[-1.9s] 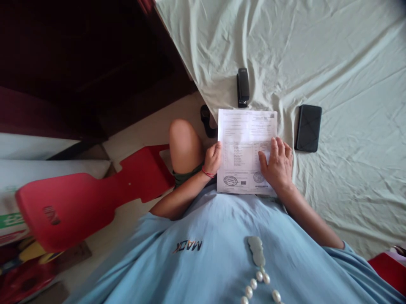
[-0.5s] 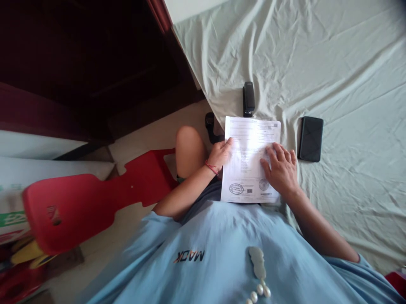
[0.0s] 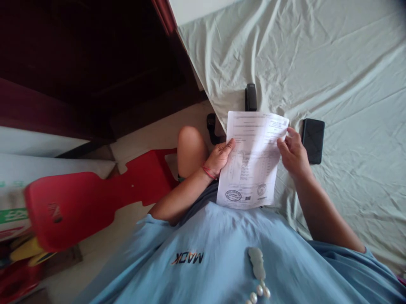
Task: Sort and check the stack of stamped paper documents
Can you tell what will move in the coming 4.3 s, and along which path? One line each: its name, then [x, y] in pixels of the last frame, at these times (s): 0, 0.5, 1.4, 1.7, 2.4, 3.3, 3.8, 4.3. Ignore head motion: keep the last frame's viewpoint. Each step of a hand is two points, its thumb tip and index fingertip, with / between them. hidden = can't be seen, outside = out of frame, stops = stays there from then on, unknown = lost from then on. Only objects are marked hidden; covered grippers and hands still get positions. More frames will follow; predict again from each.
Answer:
stack of stamped paper documents: [251, 159] [260, 160] [267, 153] [265, 153] [266, 156] [267, 155] [256, 159] [257, 155]
left hand: [237, 137]/[242, 149] [242, 136]/[235, 149] [244, 125]/[237, 124] [242, 124]/[239, 125] [243, 124]/[243, 125] [244, 125]/[241, 127] [229, 135]/[227, 139] [233, 129]/[227, 132]
right hand: [276, 140]/[283, 127] [281, 143]/[280, 146] [287, 136]/[286, 138] [294, 119]/[295, 101] [262, 121]/[247, 104] [257, 119]/[244, 105] [285, 152]/[292, 141] [279, 152]/[278, 158]

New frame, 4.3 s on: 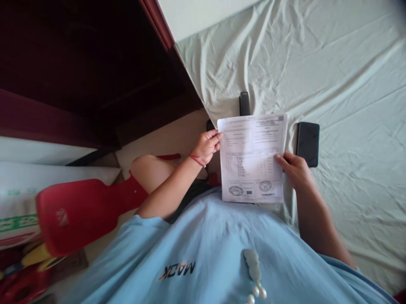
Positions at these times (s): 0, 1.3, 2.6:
stack of stamped paper documents: [252, 159] [254, 147] [258, 139]
left hand: [228, 134]/[223, 138] [241, 172]/[240, 167] [235, 153]/[236, 159]
right hand: [274, 155]/[275, 162] [282, 153]/[279, 154] [283, 155]/[283, 161]

